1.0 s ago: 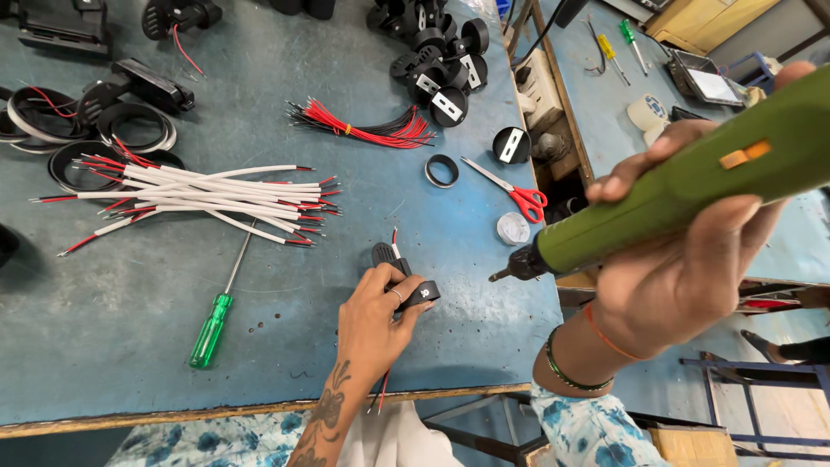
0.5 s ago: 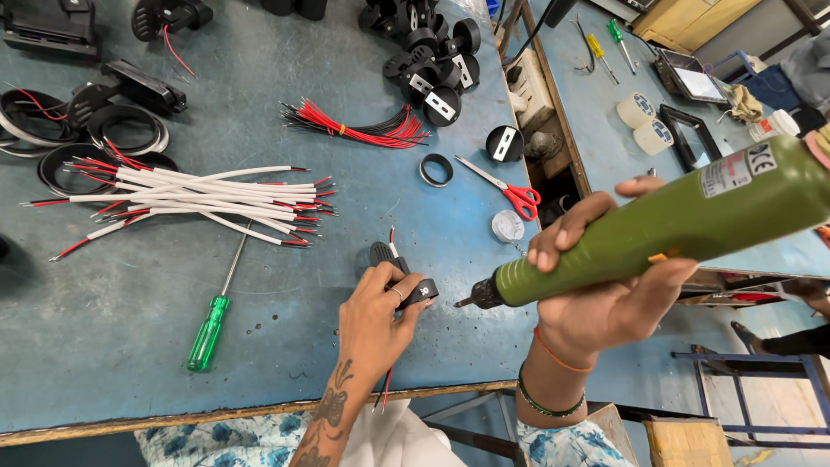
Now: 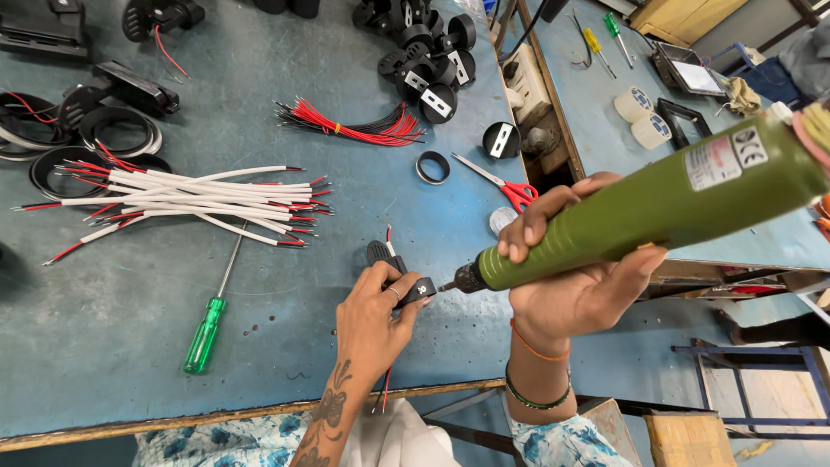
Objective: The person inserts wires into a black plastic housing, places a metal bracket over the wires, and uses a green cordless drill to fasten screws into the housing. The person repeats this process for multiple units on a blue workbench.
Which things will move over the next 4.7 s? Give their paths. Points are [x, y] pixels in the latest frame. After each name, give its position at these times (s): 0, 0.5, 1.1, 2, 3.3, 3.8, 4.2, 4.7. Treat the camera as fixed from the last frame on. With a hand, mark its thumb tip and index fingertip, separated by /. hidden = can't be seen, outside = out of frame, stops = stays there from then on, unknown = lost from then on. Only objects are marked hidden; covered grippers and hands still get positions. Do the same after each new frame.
green electric screwdriver drill: [642, 208] [620, 219] [607, 219] [592, 223] [657, 205] stops
left hand: [425, 298]/[418, 281] [426, 298]/[419, 280] [425, 299]/[417, 279] [425, 300]/[416, 275] [405, 314]/[396, 289] [400, 315]/[400, 288] [386, 310]/[391, 287] [378, 307]/[383, 290]
right hand: [670, 258]/[578, 202] [637, 270]/[545, 216] [621, 271]/[533, 217] [609, 278]/[520, 225] [390, 231]/[388, 233] [396, 227]/[394, 228] [401, 225]/[402, 214] [400, 229]/[388, 233]

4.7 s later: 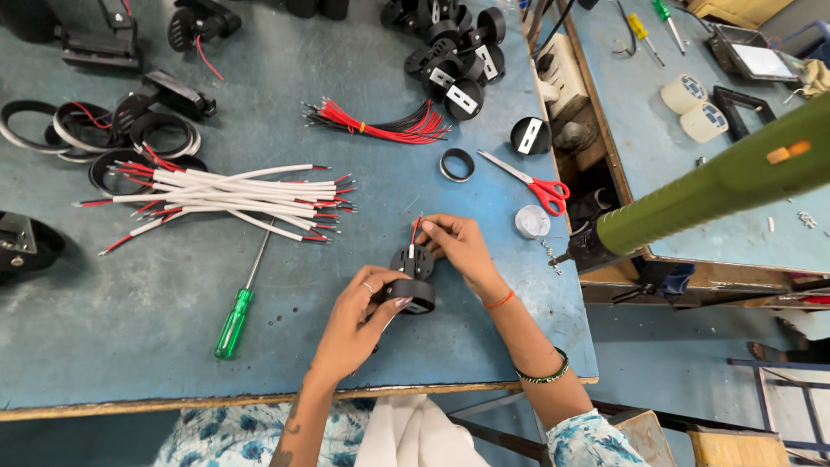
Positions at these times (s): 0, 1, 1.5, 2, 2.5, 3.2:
green electric screwdriver drill: [720, 185] [720, 185] [744, 202] [727, 210] [611, 191] [564, 195]
black plastic housing with white wire: [412, 282] [400, 269] [379, 242] [378, 272] [383, 281] [377, 280]
left hand: [401, 299]/[406, 283] [387, 284]/[391, 264] [413, 278]/[421, 261] [389, 293]/[384, 258] [404, 309]/[396, 284] [397, 307]/[392, 285]
right hand: [425, 225]/[414, 229] [443, 215]/[431, 210] [600, 271]/[674, 162] [731, 265]/[635, 200] [664, 241]/[514, 217] [617, 243]/[480, 216]

